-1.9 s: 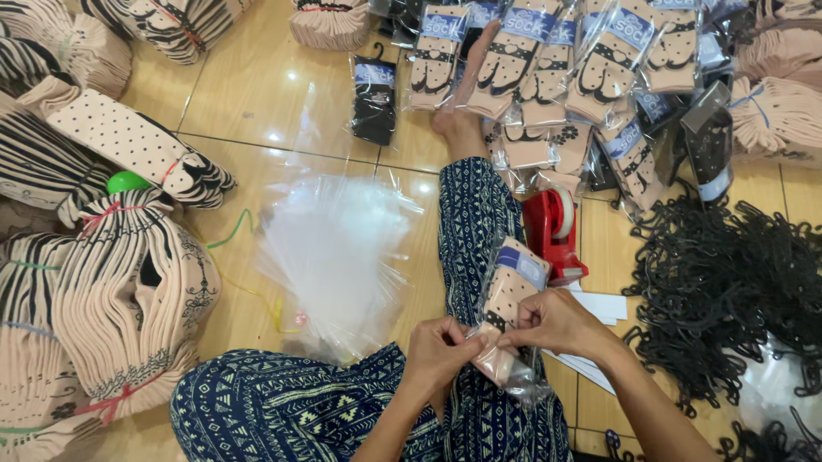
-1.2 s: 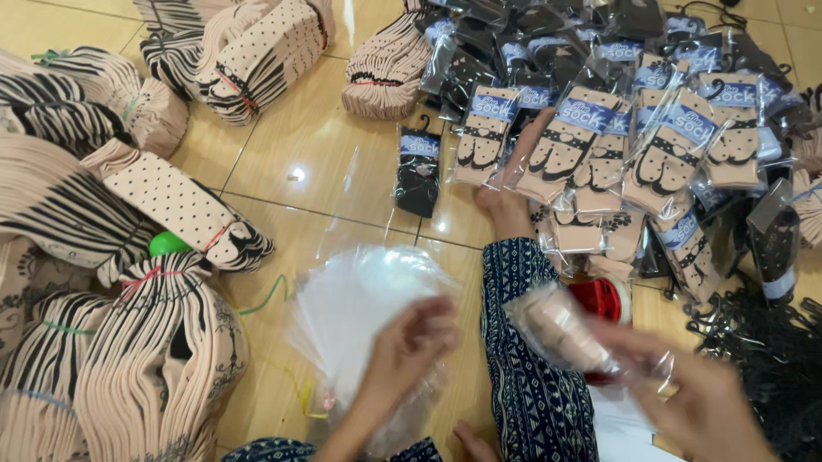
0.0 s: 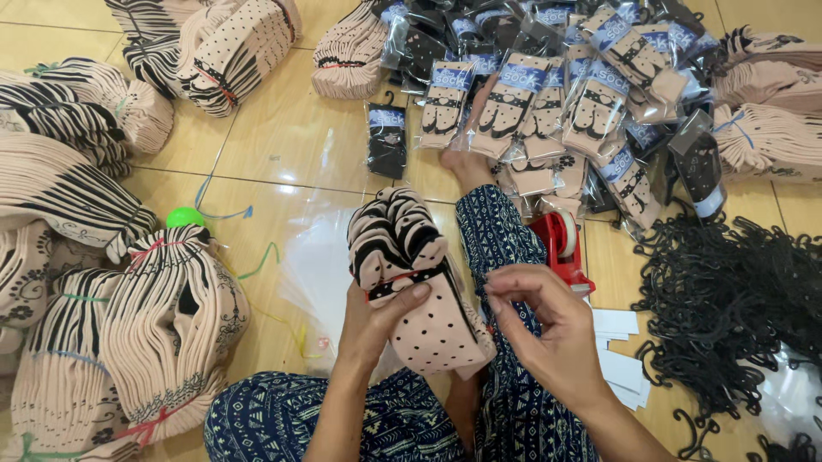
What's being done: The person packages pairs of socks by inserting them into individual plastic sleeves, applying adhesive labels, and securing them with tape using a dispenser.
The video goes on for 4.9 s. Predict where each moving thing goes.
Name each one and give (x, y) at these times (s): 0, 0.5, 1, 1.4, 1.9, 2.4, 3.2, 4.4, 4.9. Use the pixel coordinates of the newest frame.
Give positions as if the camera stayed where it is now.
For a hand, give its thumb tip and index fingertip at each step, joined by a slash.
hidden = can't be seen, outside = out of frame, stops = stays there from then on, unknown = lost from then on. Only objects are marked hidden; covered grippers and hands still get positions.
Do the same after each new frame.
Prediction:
bundle of beige polka-dot socks: (417, 289) (434, 315) (465, 321) (476, 317) (470, 323) (460, 321) (428, 300) (432, 305) (430, 308)
red tie string: (405, 278) (426, 282) (462, 301) (498, 301) (484, 302) (705, 404) (514, 336) (514, 336) hidden
red tie string: hidden hidden hidden hidden hidden hidden hidden (593, 372) (462, 430)
left hand: (429, 287)/(413, 256) (475, 320)/(398, 253) (499, 323)/(441, 263) (529, 299)/(444, 251) (505, 309)/(447, 259) (464, 235)/(447, 247) (441, 356)/(437, 344) (480, 423)/(454, 348) outside
right hand: (489, 308)/(485, 285) (467, 315)/(455, 316) (491, 338)/(482, 337) (552, 305)/(531, 294) (509, 310)/(506, 305) outside (474, 393)/(466, 386) (711, 376)/(718, 388) (511, 375)/(518, 383)

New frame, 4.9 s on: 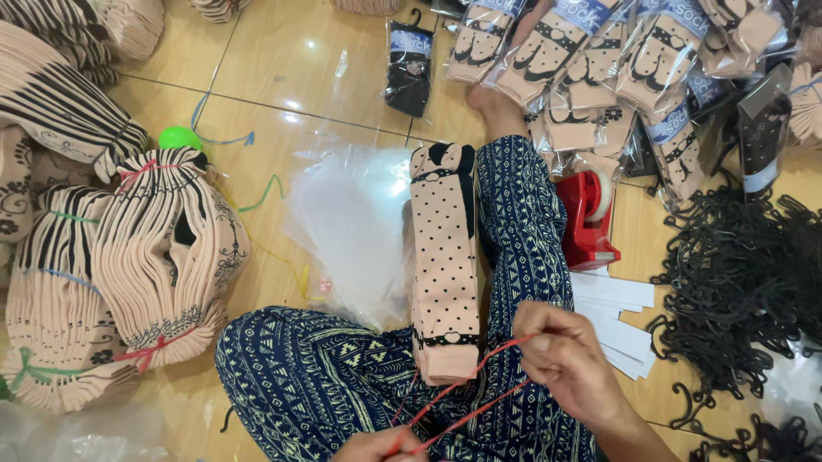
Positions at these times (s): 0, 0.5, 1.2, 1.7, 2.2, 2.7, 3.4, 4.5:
bundle of beige polka-dot socks: (444, 263) (444, 263) (446, 263) (442, 251) (419, 284) (461, 276) (459, 292) (462, 277)
stack of clear plastic sleeves: (349, 231) (349, 231) (308, 216) stops
pair of beige polka-dot socks: hidden hidden hidden hidden hidden hidden (475, 291) (535, 333)
left hand: (425, 453)/outside (119, 370)/(94, 332) (359, 265)/(353, 221) (458, 230)/(419, 203) (351, 245)/(380, 215) (461, 293)/(441, 241) (456, 354)/(455, 317) (512, 438)/(516, 362)
right hand: (531, 345)/(537, 354) (495, 228)/(492, 228) (429, 263)/(480, 221) (471, 187)/(464, 193) (433, 363)/(486, 186) (465, 208)/(500, 199) (506, 230)/(515, 213) (558, 233)/(569, 222)

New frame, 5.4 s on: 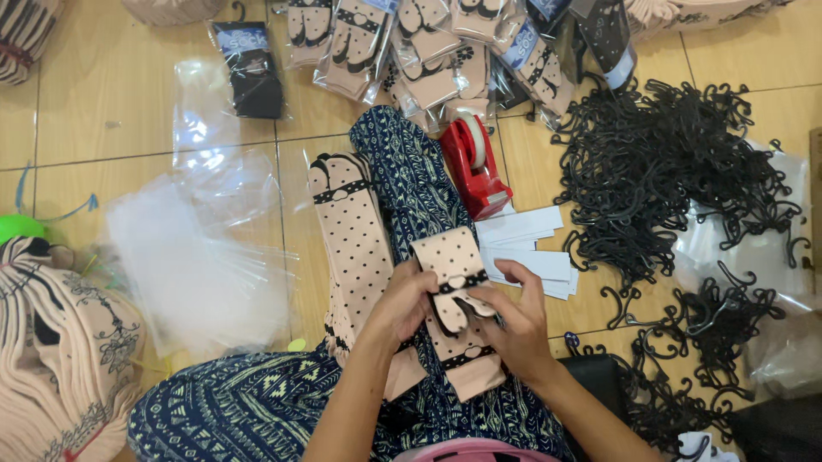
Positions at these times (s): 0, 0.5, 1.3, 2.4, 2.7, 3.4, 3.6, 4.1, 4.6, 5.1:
pair of beige polka-dot socks: (457, 308) (466, 317) (471, 330) (476, 349) (480, 350) (479, 351) (479, 351) (484, 356) (488, 332) (489, 326)
black plastic hook: hidden hidden (433, 252) (451, 270) (459, 272) (462, 274) (462, 274) (463, 263) (464, 252) (462, 247)
blue and white paper label: hidden hidden hidden (520, 265) (521, 268) (499, 278) (493, 302) (474, 323) (473, 290) (473, 285)
left hand: (445, 289)/(449, 260) (458, 283)/(459, 271) (464, 281)/(449, 320) (450, 324)/(444, 288) (449, 299)/(441, 284) (414, 277)/(407, 240) (416, 315)/(412, 293) (458, 309)/(455, 313) (459, 279)/(452, 287) (465, 271)/(457, 281)
right hand: (471, 305)/(472, 293) (576, 273)/(586, 269) (475, 247)/(449, 253) (535, 267)/(536, 255) (542, 262)/(539, 256) (502, 270)/(497, 269) (522, 285)/(510, 281) (489, 302)/(488, 296) (489, 226)/(485, 212) (505, 218)/(509, 225)

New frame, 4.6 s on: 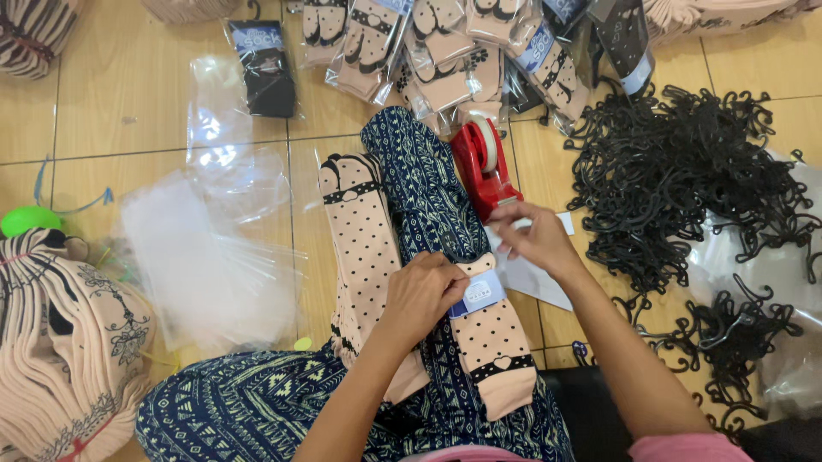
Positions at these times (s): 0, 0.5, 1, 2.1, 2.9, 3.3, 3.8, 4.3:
pair of beige polka-dot socks: (491, 336) (492, 330) (489, 328) (444, 370) (444, 342) (435, 300) (417, 266) (531, 332)
black plastic hook: (469, 255) (468, 250) hidden (370, 289) (378, 272) (370, 219) (327, 179) (554, 264)
blue and white paper label: (477, 294) (477, 288) (470, 288) (428, 347) (429, 326) (408, 264) (382, 230) (533, 340)
clear plastic sleeve: hidden hidden hidden (289, 266) (394, 257) (406, 260) (409, 256) (528, 336)
left hand: (463, 282)/(456, 290) (469, 274)/(462, 283) (464, 275)/(457, 282) (330, 304)/(283, 264) (383, 323)/(385, 270) (430, 294)/(417, 268) (489, 320)/(466, 281) (525, 421)/(492, 283)
right hand: (495, 229)/(491, 215) (512, 221)/(515, 228) (502, 288)/(518, 281) (452, 335)/(440, 277) (449, 316)/(459, 307) (462, 311)/(454, 310) (471, 321)/(478, 256) (561, 247)/(561, 229)

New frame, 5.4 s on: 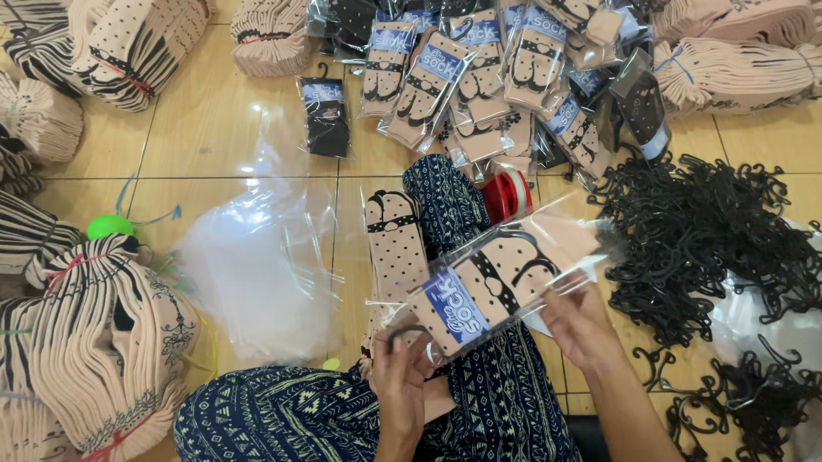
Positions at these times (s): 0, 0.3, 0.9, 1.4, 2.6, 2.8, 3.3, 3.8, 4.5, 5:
pair of beige polka-dot socks: (495, 282) (513, 344) (470, 262) (483, 268) (359, 116) stops
blue and white paper label: (455, 305) (515, 404) (466, 224) (485, 228) (354, 88) stops
clear plastic sleeve: (503, 278) (511, 325) (471, 267) (483, 272) (359, 118) stops
pair of beige polka-dot socks: hidden hidden hidden hidden (411, 305) (405, 315) (420, 348) (424, 358) (429, 339) (513, 378)
black plastic hook: hidden hidden hidden hidden hidden hidden (653, 361) (406, 319) (429, 289) (481, 298)
left hand: (405, 339)/(408, 324) (453, 286)/(441, 243) (452, 302)/(454, 315) (455, 298)/(457, 315) (408, 284)/(414, 271) (368, 284)/(407, 282) (417, 325)/(418, 309) (417, 311)/(408, 340) (427, 335)/(403, 306) (500, 354)/(481, 313)
right hand: (543, 295)/(558, 283) (558, 272)/(538, 258) (511, 302)/(510, 309) (535, 269)/(540, 281) (410, 205)/(411, 211) (425, 246)/(420, 240) (660, 373)/(669, 362) (423, 318)/(410, 314) (443, 318)/(433, 261) (563, 314)/(566, 302)

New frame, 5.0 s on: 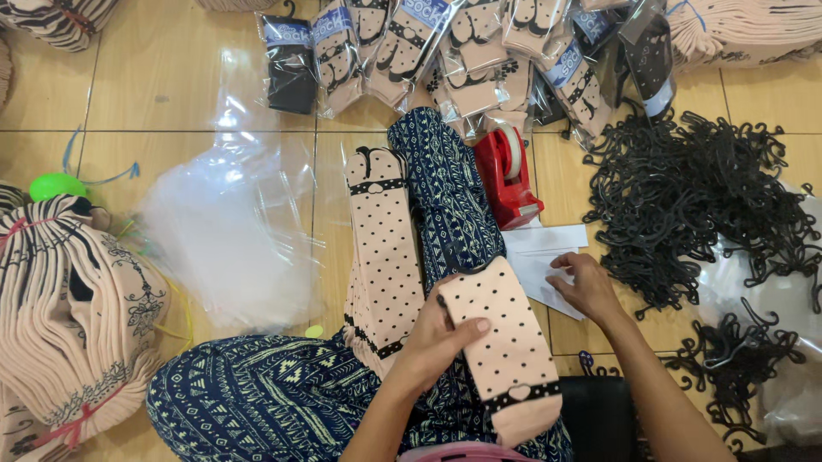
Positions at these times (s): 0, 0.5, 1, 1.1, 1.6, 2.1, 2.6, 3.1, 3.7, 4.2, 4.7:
pair of beige polka-dot socks: (501, 346) (492, 338) (498, 344) (498, 344) (502, 344) (509, 338) (510, 341) (510, 334) (532, 322) (497, 331) (483, 345)
black plastic hook: (470, 266) (470, 263) (483, 267) (483, 267) (486, 263) (489, 255) (495, 263) (488, 257) (476, 258) (465, 258) (443, 291)
blue and white paper label: hidden (540, 242) (519, 285) (511, 292) (497, 301) (499, 295) (498, 299) (494, 294) (517, 279) (489, 317) (472, 337)
left hand: (490, 324)/(469, 281) (463, 289)/(451, 275) (442, 287)/(445, 271) (442, 304)/(442, 284) (481, 283)/(474, 288) (487, 281)/(478, 286) (487, 282)/(482, 289) (486, 282)/(486, 279) (307, 269)/(269, 256) (293, 268)/(297, 265) (293, 287)/(302, 253)
right hand: (550, 279)/(554, 267) (584, 260)/(587, 253) (527, 283)/(515, 274) (538, 285)/(521, 273) (510, 290)/(508, 287) (517, 201)/(532, 194) (533, 253)/(531, 253) (543, 291)/(542, 291) (509, 291)/(521, 267) (507, 312)/(503, 265) (492, 334)/(489, 269)

